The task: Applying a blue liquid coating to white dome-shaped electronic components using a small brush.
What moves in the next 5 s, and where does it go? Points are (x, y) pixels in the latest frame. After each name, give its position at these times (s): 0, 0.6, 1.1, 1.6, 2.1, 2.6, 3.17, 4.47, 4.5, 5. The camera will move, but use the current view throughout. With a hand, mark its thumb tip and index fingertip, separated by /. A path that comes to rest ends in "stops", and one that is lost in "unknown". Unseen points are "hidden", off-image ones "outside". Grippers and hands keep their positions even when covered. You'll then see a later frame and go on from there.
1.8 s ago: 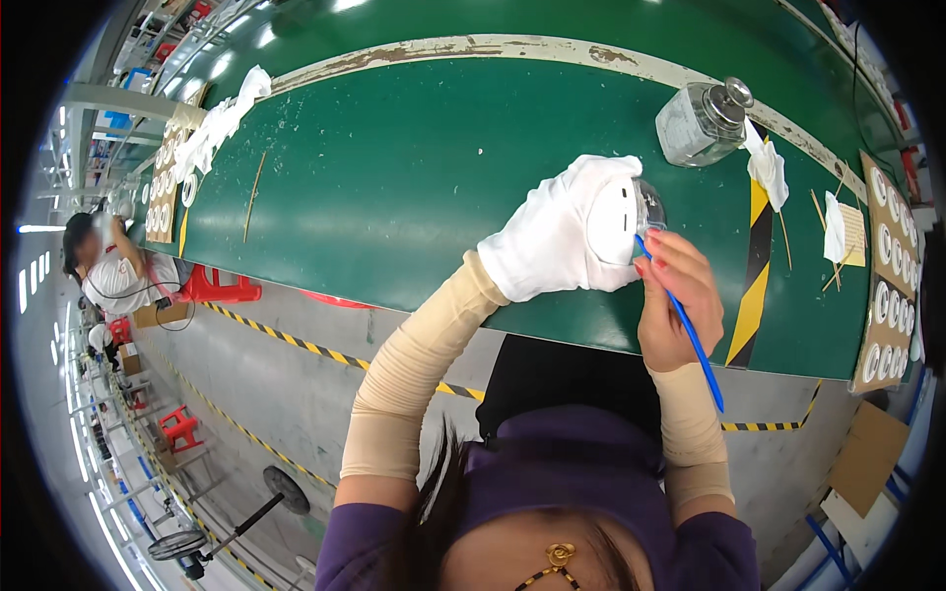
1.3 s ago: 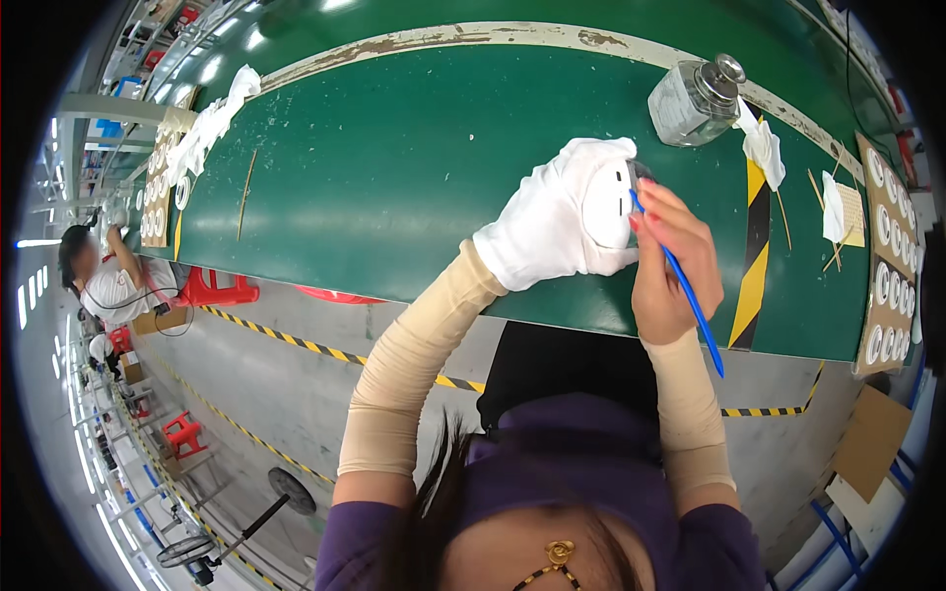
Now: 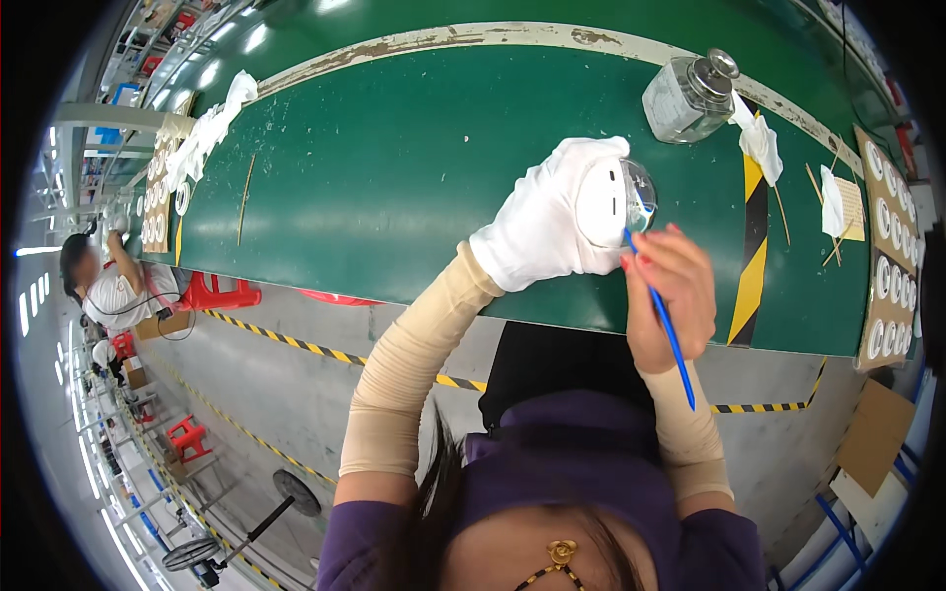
thin blue plastic brush tool: (665, 318) (656, 327) (665, 308) (686, 287) (694, 297) (675, 300) (665, 289) (707, 234) (704, 241) (672, 320)
right hand: (629, 247)/(642, 252) (624, 256)/(639, 261) (634, 244)/(643, 244) (632, 229)/(648, 229) (637, 234)/(648, 231) (630, 239)/(641, 229) (634, 236)/(647, 228) (638, 191)/(656, 188) (639, 195)/(657, 193) (643, 253)/(647, 252)

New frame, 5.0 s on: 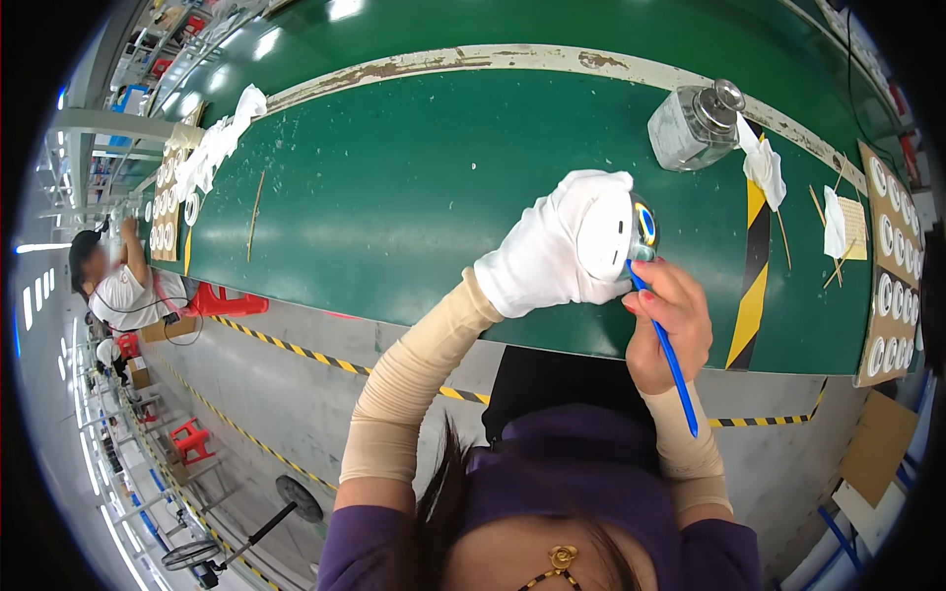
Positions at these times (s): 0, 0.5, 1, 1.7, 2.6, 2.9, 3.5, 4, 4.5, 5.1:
thin blue plastic brush tool: (668, 347) (669, 319) (663, 345) (664, 352) (723, 238) (722, 246) (678, 326) (694, 297) (702, 291) (698, 286)
right hand: (642, 282)/(646, 284) (638, 258)/(648, 260) (635, 277)/(639, 282) (629, 283)/(638, 292) (653, 233)/(665, 225) (655, 218)/(663, 217) (634, 260)/(642, 266) (638, 231)/(650, 241) (637, 236)/(649, 246) (646, 241)/(653, 226)

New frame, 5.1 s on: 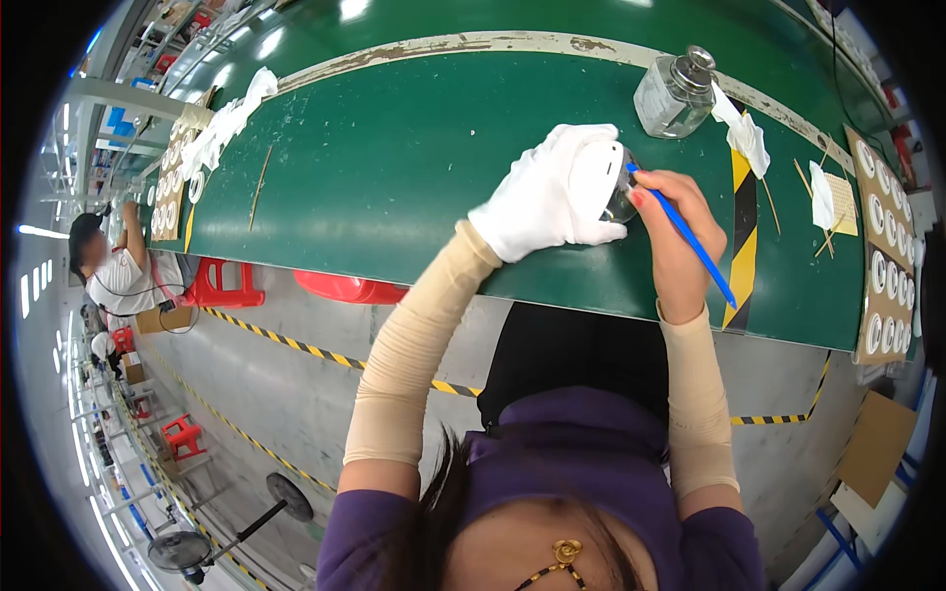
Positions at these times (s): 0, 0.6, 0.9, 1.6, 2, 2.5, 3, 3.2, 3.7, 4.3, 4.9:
thin blue plastic brush tool: (687, 233) (702, 230) (696, 230) (694, 194) (675, 258) (666, 283) (664, 271) (660, 287) (656, 260) (659, 247) (662, 269)
left hand: (617, 225)/(602, 123) (612, 230)/(600, 124) (622, 224)/(617, 138) (634, 222)/(604, 142) (629, 235)/(607, 145) (621, 242)/(600, 142) (619, 236)/(576, 147) (619, 235)/(573, 147) (618, 225)/(563, 143) unknown
right hand: (634, 192)/(640, 178) (644, 209)/(650, 189) (642, 197)/(651, 188) (634, 159)/(642, 163) (637, 213)/(648, 204) (628, 234)/(641, 224) (625, 224)/(635, 221) (620, 234)/(635, 231) (615, 216)/(633, 209) (618, 209)/(634, 202) (620, 222)/(632, 218)

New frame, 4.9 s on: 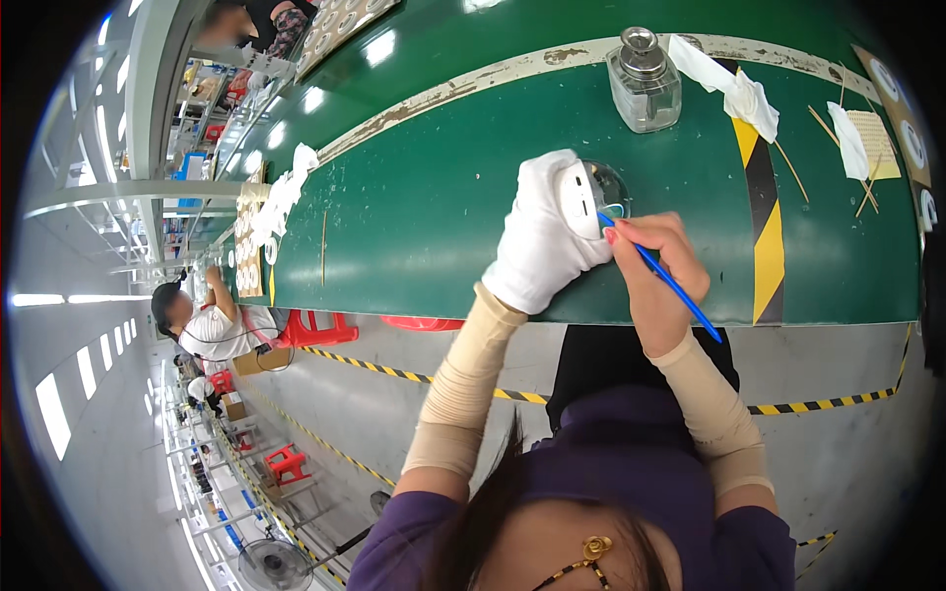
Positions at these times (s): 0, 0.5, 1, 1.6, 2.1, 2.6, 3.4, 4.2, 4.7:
white device with clear dome: (591, 201) (596, 205) (592, 200) (592, 206) (588, 194) (621, 190) (616, 186) (596, 198) (601, 208)
thin blue plastic brush tool: (662, 275) (660, 288) (662, 260) (661, 259) (666, 241) (702, 242) (690, 225) (676, 258) (673, 278)
left hand: (619, 237)/(568, 156) (624, 235)/(578, 155) (625, 231)/(573, 157) (624, 233)/(569, 166) (614, 224)/(579, 151) (641, 216)/(598, 147) (638, 211)/(592, 141) (618, 225)/(580, 152) (625, 234)/(588, 159)
right hand: (613, 236)/(620, 231) (613, 240)/(619, 236) (612, 229)/(618, 223) (611, 230)/(618, 225) (612, 215)/(618, 207) (657, 203)/(660, 195) (645, 199)/(648, 195) (618, 225)/(623, 219) (617, 235)/(626, 229)

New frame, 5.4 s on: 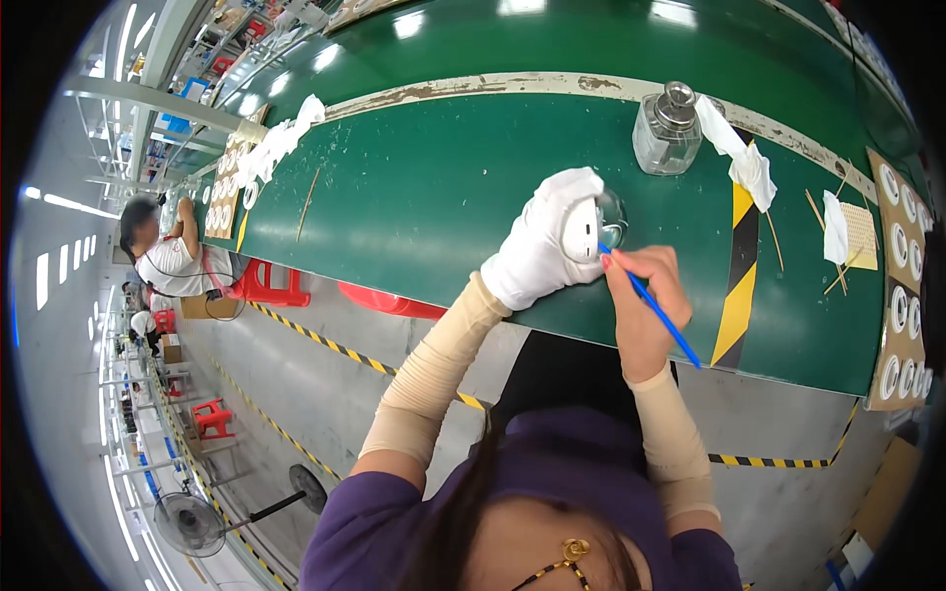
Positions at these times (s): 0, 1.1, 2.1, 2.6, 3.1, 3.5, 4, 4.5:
thin blue plastic brush tool: (653, 303) (656, 257) (650, 308) (647, 289) (623, 317) (636, 301) (647, 295) (646, 306)
left hand: (606, 261)/(594, 184) (608, 259)/(588, 177) (604, 263)/(592, 178) (614, 263)/(601, 177) (593, 259)/(574, 178) (608, 265)/(589, 179) stops
right hand: (605, 263)/(615, 262) (610, 226)/(618, 216) (608, 256)/(614, 251) (605, 245)/(614, 241) (587, 253)/(596, 253) (597, 253)/(608, 250) stops

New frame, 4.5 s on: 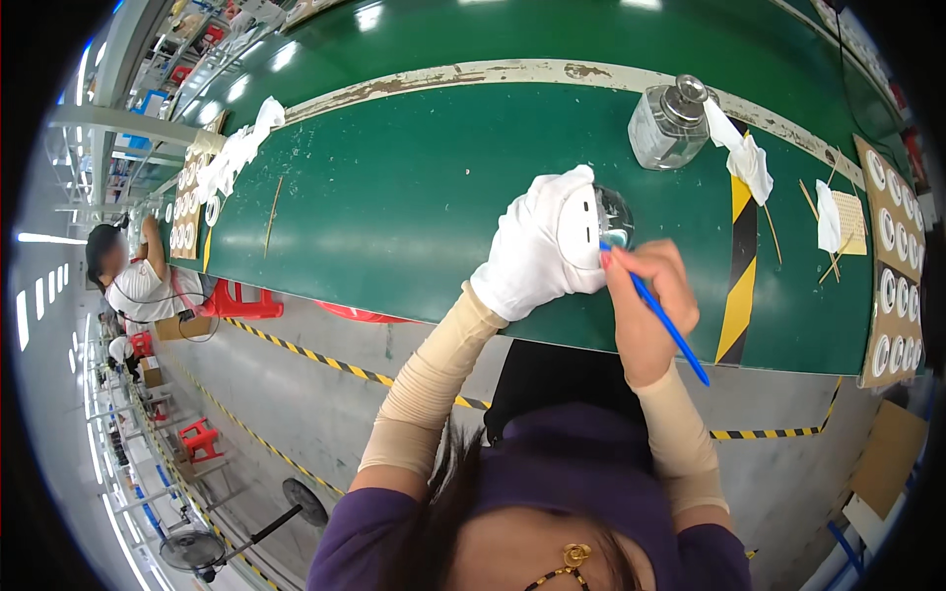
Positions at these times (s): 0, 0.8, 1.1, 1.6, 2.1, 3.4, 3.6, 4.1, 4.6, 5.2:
thin blue plastic brush tool: (658, 312) (682, 261) (676, 239) (688, 224) (685, 277) (654, 301) (656, 319) (629, 333) (634, 307) (673, 286)
right hand: (604, 255)/(617, 252) (628, 215)/(630, 214) (614, 201)/(616, 200) (615, 186)/(622, 206) (622, 212)/(639, 247) (621, 230)/(633, 263) (621, 238)/(633, 272) (619, 259)/(621, 286) (611, 246)/(620, 273) (623, 222)/(635, 249)

